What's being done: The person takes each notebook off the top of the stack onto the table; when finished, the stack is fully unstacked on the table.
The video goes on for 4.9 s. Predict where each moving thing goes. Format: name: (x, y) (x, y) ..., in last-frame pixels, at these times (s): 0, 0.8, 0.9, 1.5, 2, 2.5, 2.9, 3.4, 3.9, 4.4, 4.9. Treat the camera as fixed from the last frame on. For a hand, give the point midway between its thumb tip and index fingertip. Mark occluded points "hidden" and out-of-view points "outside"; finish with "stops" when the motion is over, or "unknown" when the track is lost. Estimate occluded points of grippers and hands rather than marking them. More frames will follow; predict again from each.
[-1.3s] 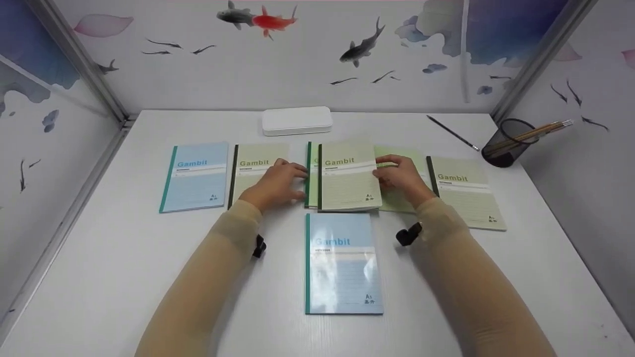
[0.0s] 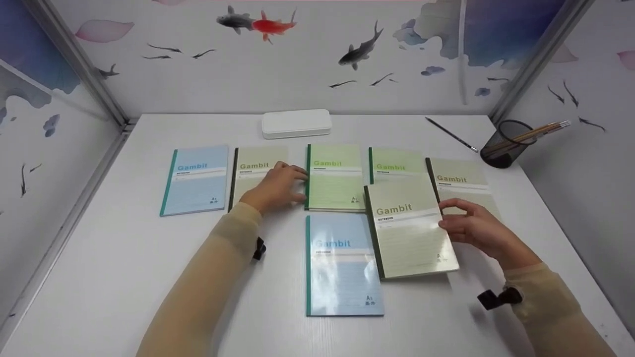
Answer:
olive notebook with black spine: (412, 229) (425, 263) (424, 264) (420, 267) stops
left hand: (312, 189) (312, 189) (312, 189) (312, 189) (312, 189) (312, 189) (312, 189) (312, 189) (313, 180) (317, 180) (316, 168)
right hand: (440, 216) (454, 254) (452, 256) (452, 264) (445, 257) (401, 212) (371, 190) (362, 183) stops

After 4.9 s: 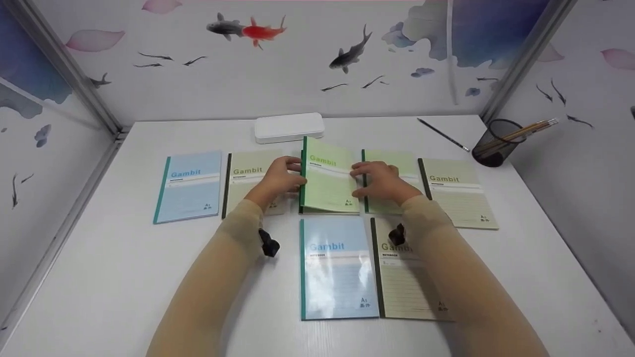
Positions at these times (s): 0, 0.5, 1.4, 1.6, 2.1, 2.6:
light green notebook with green spine: (328, 176) (325, 175) (290, 206) (277, 221) (256, 250) (255, 260)
left hand: (309, 171) (305, 171) (263, 206) (248, 221) (229, 248) (231, 257)

